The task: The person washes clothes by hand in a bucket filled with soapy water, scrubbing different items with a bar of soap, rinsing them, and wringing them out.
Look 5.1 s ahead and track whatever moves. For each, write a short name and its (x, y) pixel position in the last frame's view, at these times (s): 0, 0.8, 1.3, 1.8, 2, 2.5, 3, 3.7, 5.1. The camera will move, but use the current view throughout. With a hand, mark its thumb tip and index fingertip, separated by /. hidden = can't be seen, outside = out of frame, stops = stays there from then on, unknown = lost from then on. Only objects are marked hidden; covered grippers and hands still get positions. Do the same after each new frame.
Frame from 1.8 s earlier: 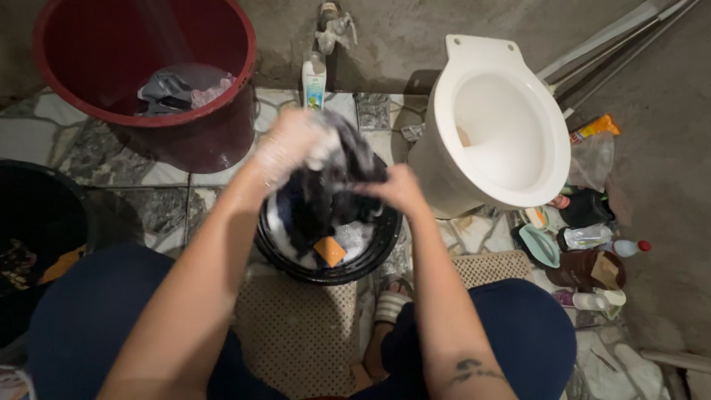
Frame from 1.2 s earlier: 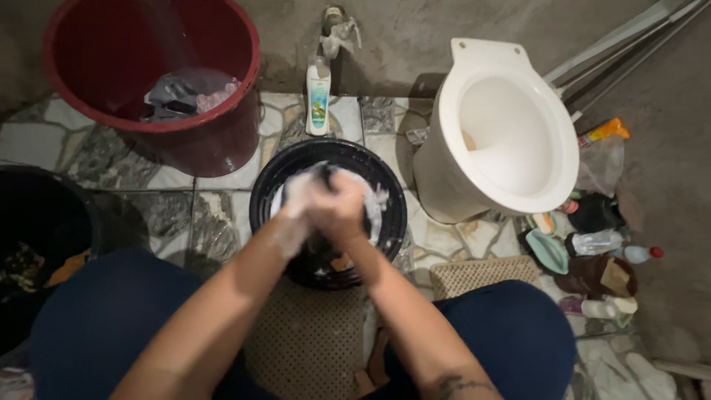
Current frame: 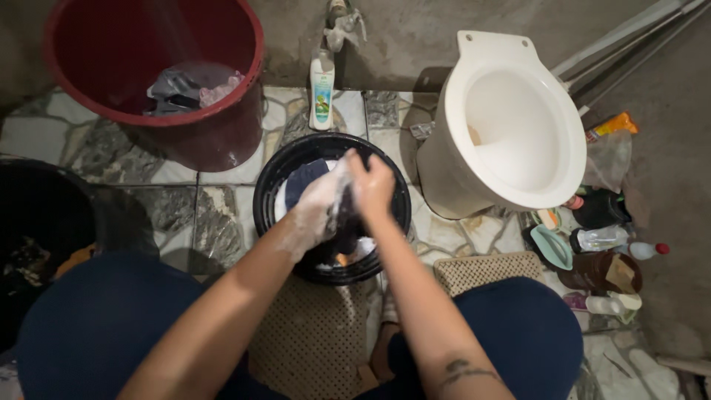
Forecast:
black garment: (344, 220) (325, 199) (339, 229) (356, 207) (377, 175) (340, 247) (358, 191) (339, 205) (341, 160)
left hand: (341, 161)/(356, 181) (319, 128)/(331, 129) (356, 188)/(361, 187) (356, 195)/(361, 184) (357, 187)/(358, 175) (349, 157)/(360, 161) (351, 219)/(339, 215) (342, 157)/(356, 164) (336, 126)/(354, 126)
right hand: (340, 169)/(352, 168) (335, 154)/(337, 152) (355, 165)/(358, 153) (378, 161)/(374, 151) (448, 112)/(438, 99) (347, 172)/(345, 168) (377, 123)/(372, 133) (342, 165)/(338, 145) (342, 237)/(349, 225)

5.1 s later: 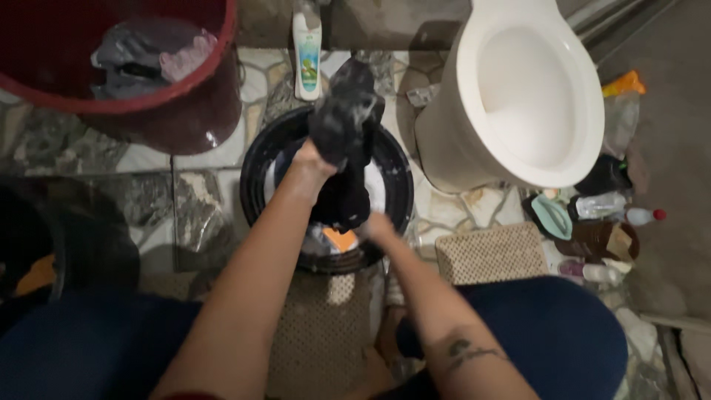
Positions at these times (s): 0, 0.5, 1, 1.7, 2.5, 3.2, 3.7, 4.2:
black garment: (344, 144) (355, 154) (373, 152) (368, 203) (353, 232) (329, 236) (332, 211) (322, 216)
orange soap bar: (340, 238) (328, 239) (354, 237) (456, 207) (391, 180) (371, 177) (352, 174) (318, 173)
left hand: (339, 105)/(359, 105) (364, 140)/(373, 124) (388, 132)/(397, 126) (387, 163)/(406, 138) (364, 180)/(387, 182) (351, 192)/(349, 178) (339, 121)/(356, 131) (320, 142)/(329, 146)
right hand: (344, 226)/(351, 212) (321, 250)/(333, 237) (332, 239)/(337, 236) (463, 163)/(436, 146) (383, 179)/(375, 163) (344, 205)/(340, 195) (345, 194)/(347, 168) (341, 182)/(349, 167)

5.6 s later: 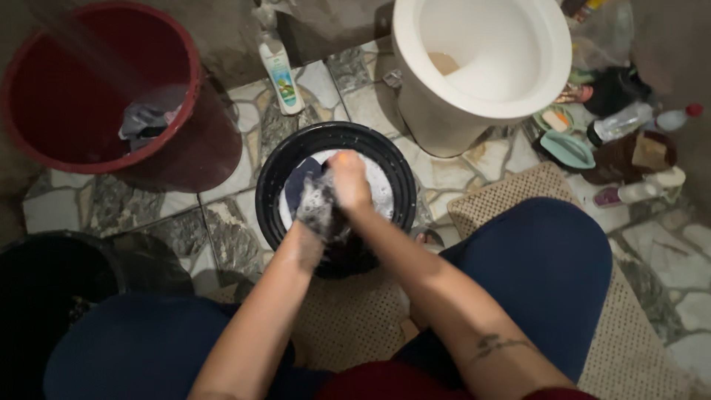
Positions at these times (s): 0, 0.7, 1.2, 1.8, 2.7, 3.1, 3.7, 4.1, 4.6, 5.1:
black garment: (324, 217) (320, 204) (336, 207) (331, 213) (309, 209) (315, 212) (309, 181) (321, 216) (322, 216) (312, 222)
orange soap bar: (345, 159) (333, 157) hidden hidden hidden hidden (261, 165) (333, 210) (294, 176) (360, 188)
left hand: (319, 167)/(326, 168) (322, 162)/(330, 162) (337, 158)/(345, 158) (340, 183)/(342, 186) (316, 173)/(327, 169) (314, 167)/(327, 162) (286, 151)/(288, 151) (332, 193)/(323, 187) (323, 179)/(319, 184) (299, 174)/(317, 174)
right hand: (321, 165)/(319, 170) (330, 161)/(326, 154) (337, 165)/(325, 171) (337, 192)/(324, 189) (312, 192)/(305, 179) (313, 189)/(304, 172) (356, 160)/(349, 152) (306, 182)/(314, 183) (314, 173)/(318, 159) (356, 182)/(356, 177)

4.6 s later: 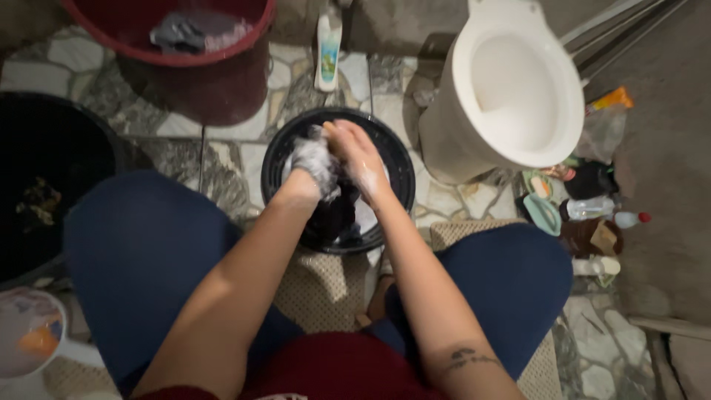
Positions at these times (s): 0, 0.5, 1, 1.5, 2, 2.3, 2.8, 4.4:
black garment: (324, 183) (321, 181) (335, 181) (334, 189) (343, 198) (346, 196) (329, 176) (341, 195)
orange soap bar: (329, 129) (374, 166) (363, 205) hidden hidden hidden hidden hidden
left hand: (339, 149)/(331, 153) (326, 133)/(341, 139) (341, 149)/(350, 159) (323, 133)/(342, 137) (355, 152)/(357, 161) (379, 157)/(375, 169) (335, 137)/(349, 142) (350, 168)/(351, 167)
right hand: (345, 135)/(349, 125) (370, 160)/(370, 157) (355, 181)/(361, 146) (332, 140)/(330, 130) (358, 152)/(372, 144) (348, 175)/(337, 153) (305, 154)/(315, 147) (340, 135)/(341, 137)

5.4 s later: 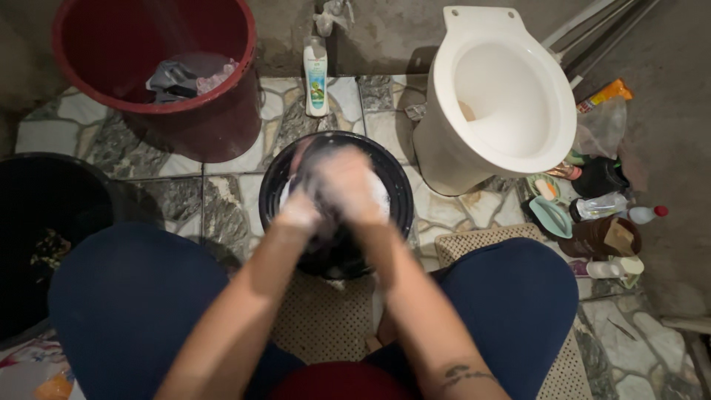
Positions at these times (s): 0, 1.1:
black garment: (325, 206) (339, 198)
left hand: (326, 160)/(342, 169) (344, 163)/(346, 160)
right hand: (318, 186)/(314, 163) (355, 199)/(343, 171)

